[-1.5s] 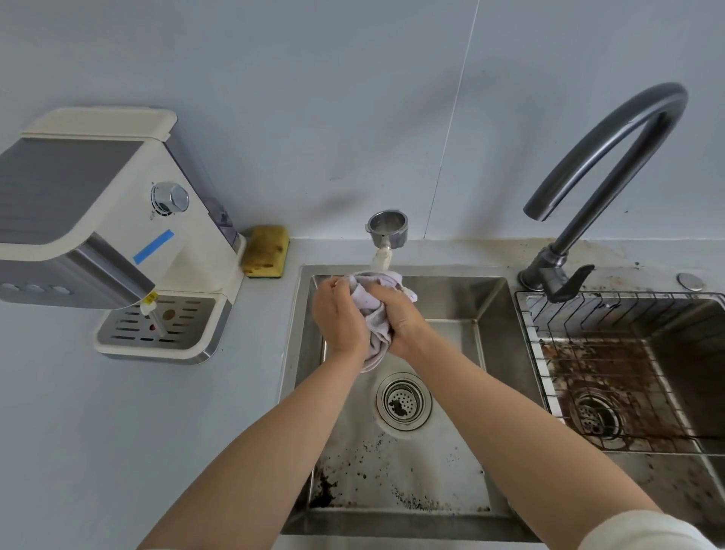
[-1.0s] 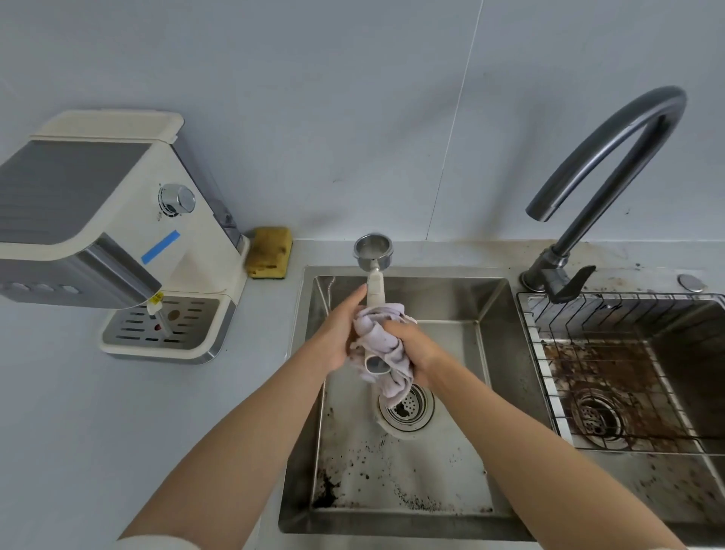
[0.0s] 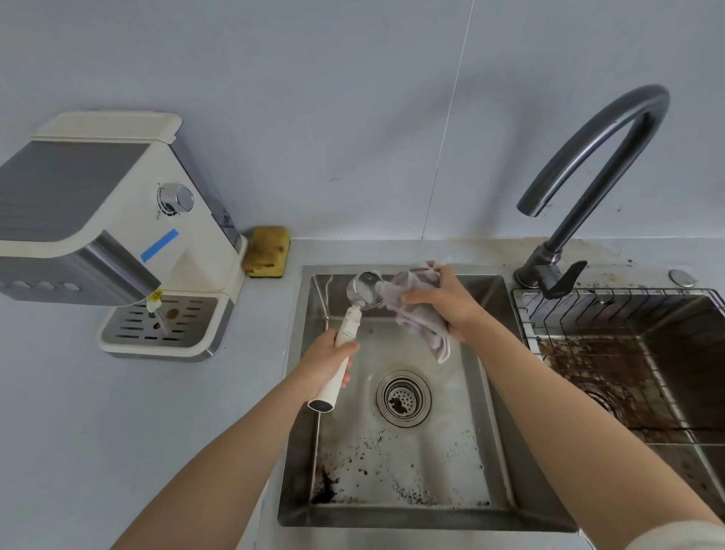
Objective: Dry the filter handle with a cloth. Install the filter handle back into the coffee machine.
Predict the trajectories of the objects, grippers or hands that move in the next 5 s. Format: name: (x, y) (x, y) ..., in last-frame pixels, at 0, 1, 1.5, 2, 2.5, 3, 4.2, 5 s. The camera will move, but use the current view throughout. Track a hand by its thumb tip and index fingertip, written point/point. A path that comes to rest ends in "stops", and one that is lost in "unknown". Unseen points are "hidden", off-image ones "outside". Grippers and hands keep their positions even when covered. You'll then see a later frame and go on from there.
portafilter with cream handle: (347, 335) (363, 338) (361, 339) (348, 326) (335, 311) (334, 310) (268, 393) (28, 402)
pale purple cloth: (419, 308) (416, 310) (417, 312) (420, 295) (399, 241) (382, 248) (397, 246) (397, 246)
left hand: (357, 345)/(351, 345) (373, 346)/(366, 348) (370, 348)/(363, 350) (359, 332)/(357, 333) (347, 314)/(344, 320) (347, 313)/(344, 318) (290, 417)/(286, 404) (10, 442)/(15, 429)
right hand: (399, 301)/(411, 272) (391, 288)/(396, 285) (386, 285)/(402, 292) (401, 265)/(404, 281) (392, 247)/(396, 236) (391, 256)/(385, 228) (257, 373)/(259, 369) (36, 374)/(45, 368)

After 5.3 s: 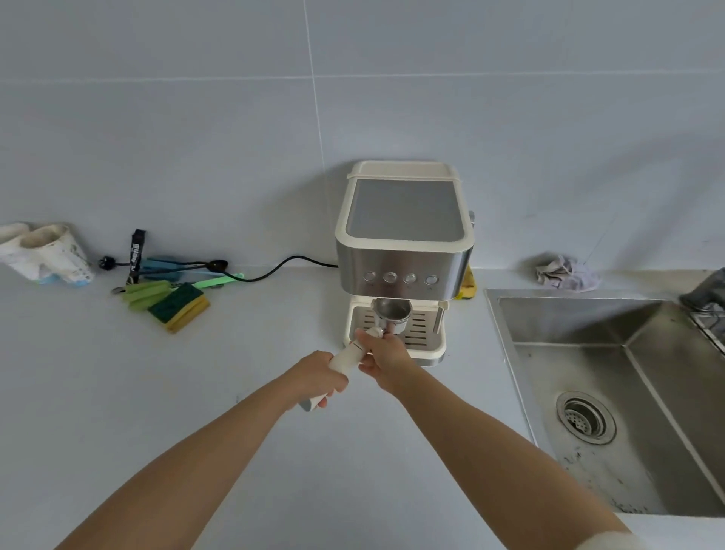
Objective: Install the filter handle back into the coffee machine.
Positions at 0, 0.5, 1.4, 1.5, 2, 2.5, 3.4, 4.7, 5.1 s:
portafilter with cream handle: (351, 355) (350, 334) (339, 316) (338, 315) (334, 309) (335, 305) (331, 294) (352, 316) (371, 324)
left hand: (341, 385)/(338, 375) (332, 365)/(332, 354) (326, 340)/(328, 329) (325, 339)/(327, 327) (322, 333)/(322, 322) (325, 327)/(327, 315) (323, 315)/(330, 305) (342, 338)/(341, 332) (367, 347)/(364, 344)
right hand: (352, 334)/(359, 330) (362, 322)/(364, 330) (452, 215)/(448, 224) (454, 218)/(452, 229) (451, 216)/(446, 229) (448, 216)/(448, 227) (444, 212)/(452, 205) (452, 219)/(453, 224) (446, 214)/(448, 218)

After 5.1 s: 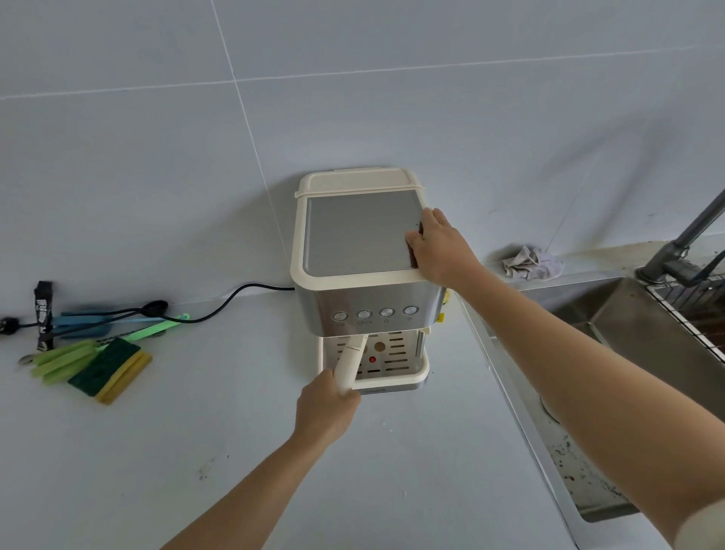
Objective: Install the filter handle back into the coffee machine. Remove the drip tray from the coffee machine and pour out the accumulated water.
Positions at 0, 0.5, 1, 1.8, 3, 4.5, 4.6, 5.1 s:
portafilter with cream handle: (348, 365) (363, 367) (366, 367) (364, 382) stops
cream drip tray with red float: (375, 362) (375, 362) (375, 362) (375, 362) (375, 367) (485, 523) (487, 523) (491, 527)
slotted metal drip grate: (375, 355) (375, 355) (375, 355) (375, 355) (378, 359) (481, 512) stops
left hand: (347, 392)/(343, 388) (368, 388)/(354, 385) (373, 383)/(356, 384) (323, 381)/(318, 377) (345, 401)/(321, 352) outside/(408, 487) outside/(410, 486) outside/(465, 492)
right hand: (415, 231)/(417, 234) (420, 233)/(421, 245) (420, 242)/(413, 247) (463, 312)/(464, 320) (399, 397)/(415, 343) outside/(528, 466) outside/(533, 462) outside/(486, 489)

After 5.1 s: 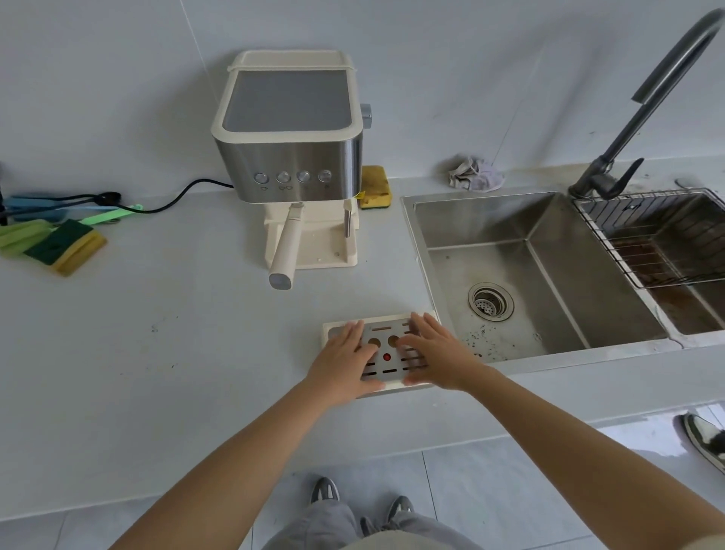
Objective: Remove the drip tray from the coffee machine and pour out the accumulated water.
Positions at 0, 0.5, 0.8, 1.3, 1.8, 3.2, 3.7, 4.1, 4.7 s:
cream drip tray with red float: (383, 354) (383, 354) (383, 354) (383, 354) (383, 354) (394, 346) (443, 295) (496, 268) (550, 234)
slotted metal drip grate: (384, 349) (384, 350) (361, 349) (263, 368) (269, 378) (252, 376) stops
left hand: (383, 377)/(375, 342) (384, 376)/(375, 340) (357, 370)/(351, 336) (257, 393)/(248, 371) (257, 401)/(255, 361) (364, 392)/(338, 317) (411, 334)/(399, 263) (466, 303)/(448, 241) (522, 264)/(489, 214)
right hand: (399, 378)/(393, 340) (398, 379)/(392, 348) (380, 383)/(368, 342) (287, 396)/(276, 359) (289, 400)/(277, 357) (424, 388)/(442, 311) (465, 340)/(478, 279) (517, 312)/(519, 257) (568, 268)/(562, 223)

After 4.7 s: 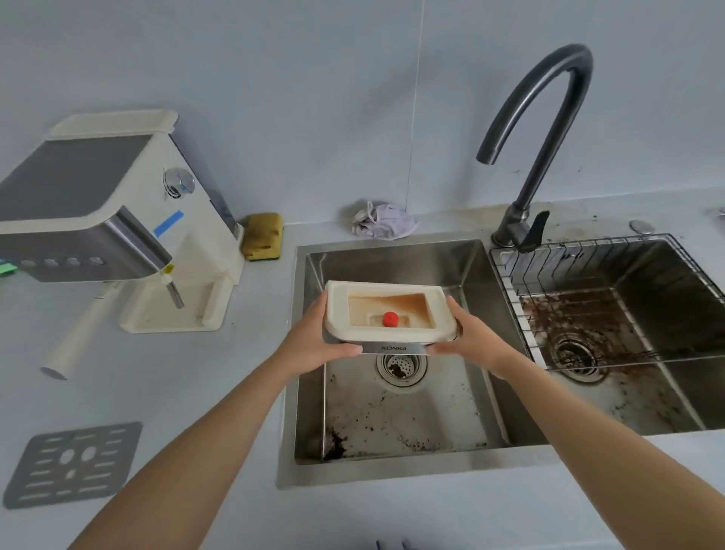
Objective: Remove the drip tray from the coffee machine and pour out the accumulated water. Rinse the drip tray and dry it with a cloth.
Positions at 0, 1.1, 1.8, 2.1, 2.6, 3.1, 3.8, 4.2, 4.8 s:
cream drip tray with red float: (390, 315) (399, 303) (392, 321) (396, 307) (395, 297) (388, 296) (421, 279) (432, 270) (435, 269)
left hand: (363, 347)/(340, 283) (384, 268)/(349, 268) (379, 274)/(340, 285) (372, 268)/(341, 279) (344, 271)/(350, 285) (348, 296)/(349, 289) (374, 276)/(378, 274) (385, 269)/(391, 267) (386, 266)/(392, 268)
right hand: (423, 352)/(424, 296) (431, 311)/(419, 337) (431, 308)/(424, 356) (430, 298)/(426, 332) (420, 328)/(447, 285) (420, 338)/(448, 273) (543, 216)/(540, 239) (521, 199)/(512, 225) (526, 224)/(522, 226)

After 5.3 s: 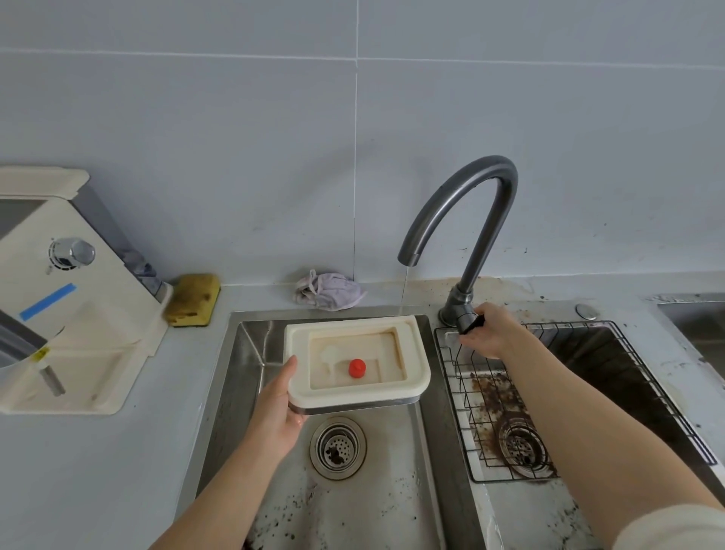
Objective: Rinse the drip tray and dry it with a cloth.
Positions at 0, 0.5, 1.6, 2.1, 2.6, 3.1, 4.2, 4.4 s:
cream drip tray with red float: (356, 363) (352, 363) (372, 362) (393, 358) (414, 361) (436, 356) (441, 318) (439, 317)
left hand: (299, 357)/(310, 356) (296, 358)/(306, 355) (310, 362)/(320, 365) (331, 354)/(340, 355) (351, 349)/(362, 353) (372, 342)/(381, 348) (382, 304)/(388, 304) (378, 305)/(386, 302)
right hand: (468, 315)/(467, 317) (461, 302)/(460, 324) (425, 345)/(417, 337) (449, 346)/(441, 336) (471, 352)/(462, 342) (496, 349)/(486, 338) (507, 316)/(503, 295) (504, 315)/(500, 293)

